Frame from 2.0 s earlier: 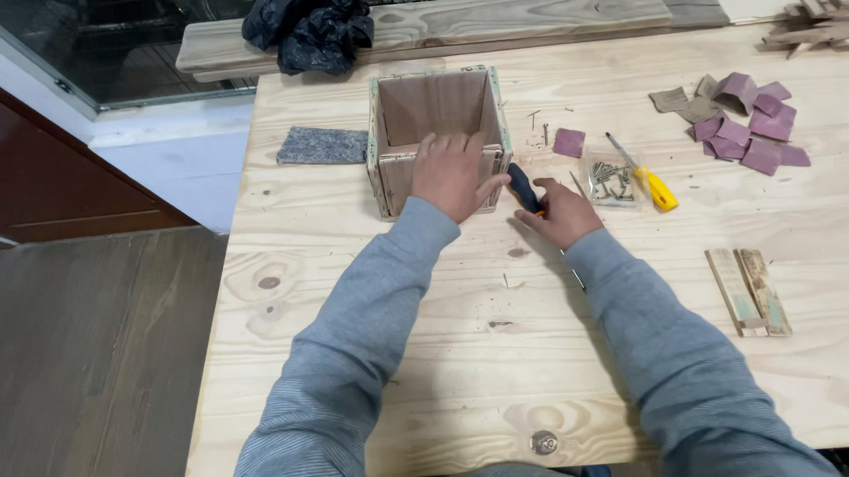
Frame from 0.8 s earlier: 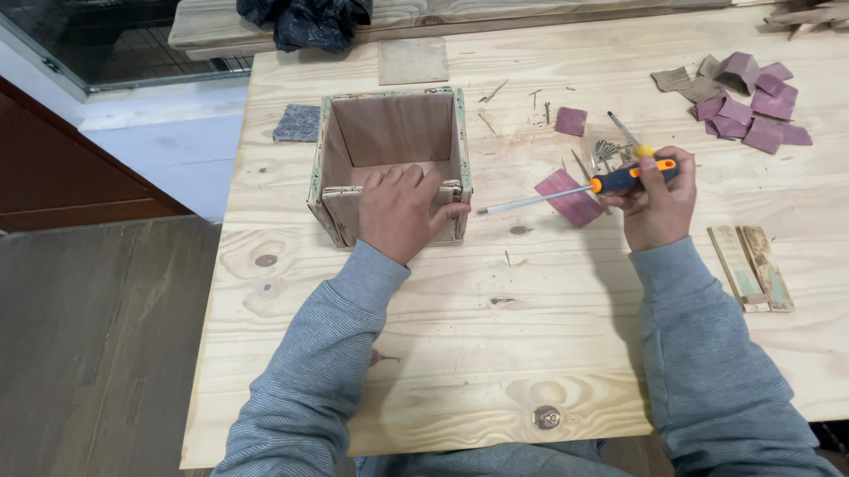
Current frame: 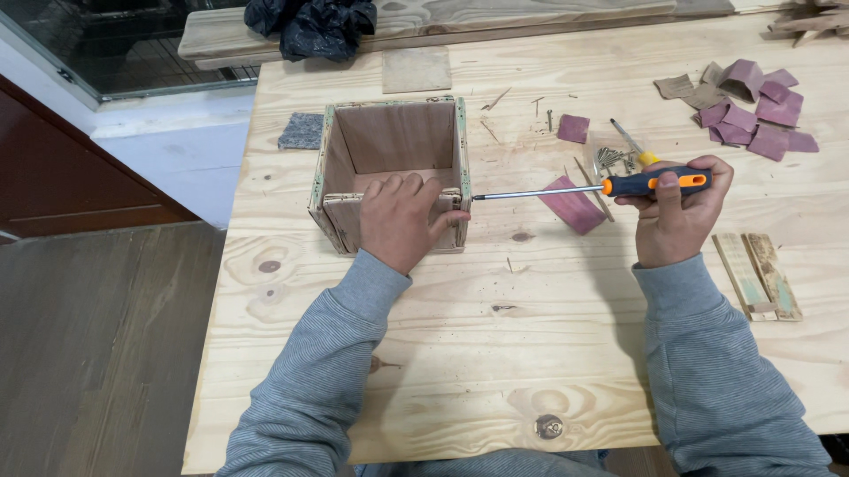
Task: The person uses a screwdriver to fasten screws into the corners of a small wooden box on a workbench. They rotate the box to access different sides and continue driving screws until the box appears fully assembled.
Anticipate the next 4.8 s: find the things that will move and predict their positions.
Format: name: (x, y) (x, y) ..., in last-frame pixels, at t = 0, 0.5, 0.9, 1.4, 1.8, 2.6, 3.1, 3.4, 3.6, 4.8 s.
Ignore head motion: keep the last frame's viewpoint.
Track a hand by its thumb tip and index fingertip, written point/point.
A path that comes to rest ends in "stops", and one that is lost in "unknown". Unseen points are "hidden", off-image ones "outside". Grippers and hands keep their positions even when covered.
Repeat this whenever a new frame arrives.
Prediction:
blue and orange screwdriver: (596, 188) (595, 186) (596, 187) (596, 188) (595, 187) (596, 188) (592, 190) (592, 189) (593, 184) (525, 192)
right hand: (671, 173)/(695, 170) (665, 177)/(691, 163) (666, 175)/(690, 166) (667, 176)/(690, 167) (672, 171)/(677, 162) (668, 196)/(687, 167) (686, 157)/(664, 162) (693, 161)/(670, 155) (665, 201)/(683, 153) (548, 229)/(554, 202)

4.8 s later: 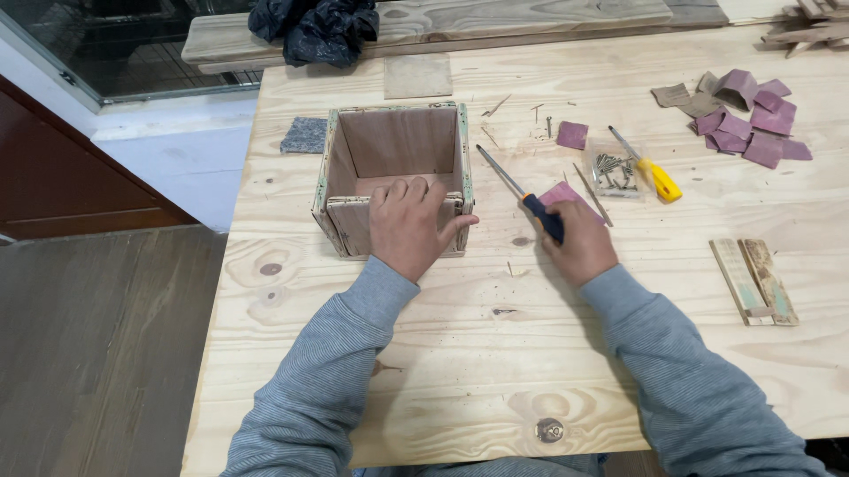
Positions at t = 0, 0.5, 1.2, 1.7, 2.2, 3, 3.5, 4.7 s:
blue and orange screwdriver: (524, 197) (511, 190) (511, 190) (511, 190) (511, 190) (515, 195) (584, 198) (582, 211)
right hand: (548, 235)/(553, 208) (480, 200)/(476, 202) (474, 197)/(476, 201) (476, 199)/(473, 207) (480, 196)/(475, 205) (536, 226)/(554, 221) (659, 178)/(670, 167) (663, 203)/(669, 192)

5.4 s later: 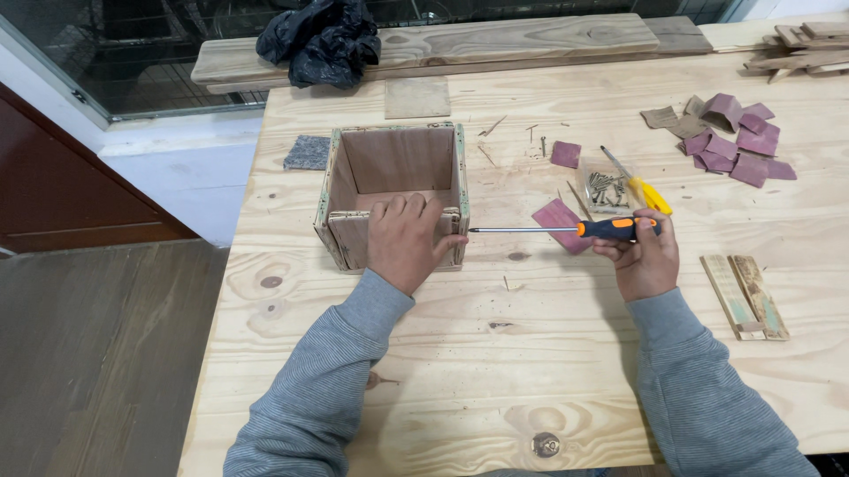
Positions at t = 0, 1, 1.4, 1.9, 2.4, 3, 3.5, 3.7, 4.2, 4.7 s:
right hand: (647, 222)/(647, 216) (643, 224)/(615, 237) (657, 212)/(612, 227) (660, 209)/(625, 236) (651, 216)/(639, 243) (648, 232)/(640, 221) (642, 236)/(633, 223) (648, 223)/(641, 247) (657, 234)/(644, 220) (651, 235)/(646, 218)

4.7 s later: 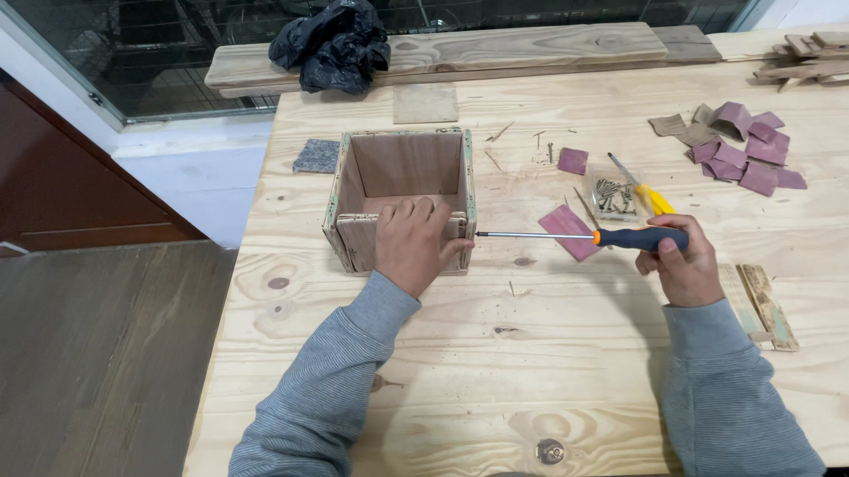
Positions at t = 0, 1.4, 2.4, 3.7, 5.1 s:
right hand: (660, 241)/(655, 225) (674, 224)/(647, 237) (667, 247)/(666, 224) (663, 246)/(655, 221) (645, 236)/(635, 241)

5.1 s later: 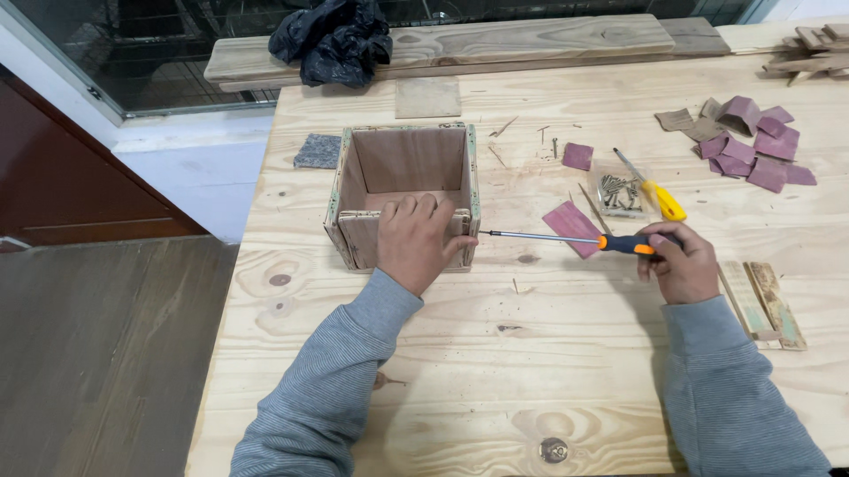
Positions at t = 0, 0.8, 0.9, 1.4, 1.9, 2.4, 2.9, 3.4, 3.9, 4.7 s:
blue and orange screwdriver: (592, 241) (529, 239) (532, 236) (532, 236) (532, 236) (532, 236) (532, 236) (532, 236) (536, 232) (582, 233)
right hand: (650, 233)/(640, 239) (514, 244)/(512, 236) (505, 222)/(493, 229) (488, 235)/(486, 232) (490, 231)/(486, 230) (615, 183)/(627, 172) (481, 245)/(480, 237) (530, 204)/(529, 199) (577, 267)/(582, 245) (663, 217)/(669, 215)

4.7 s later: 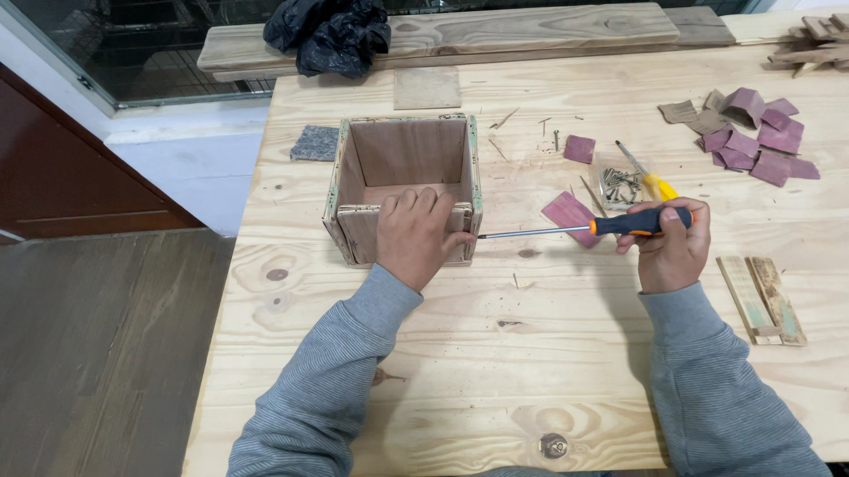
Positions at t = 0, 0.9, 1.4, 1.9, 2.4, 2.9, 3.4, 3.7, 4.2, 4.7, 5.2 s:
right hand: (667, 211)/(672, 208) (667, 217)/(675, 207) (655, 207)/(648, 204) (648, 242)/(657, 218) (638, 239)/(648, 217) (652, 245)/(663, 228) (664, 215)/(639, 226) (650, 233)/(655, 214) (660, 218)/(647, 206) (670, 209)/(636, 226) (659, 215)/(642, 233)

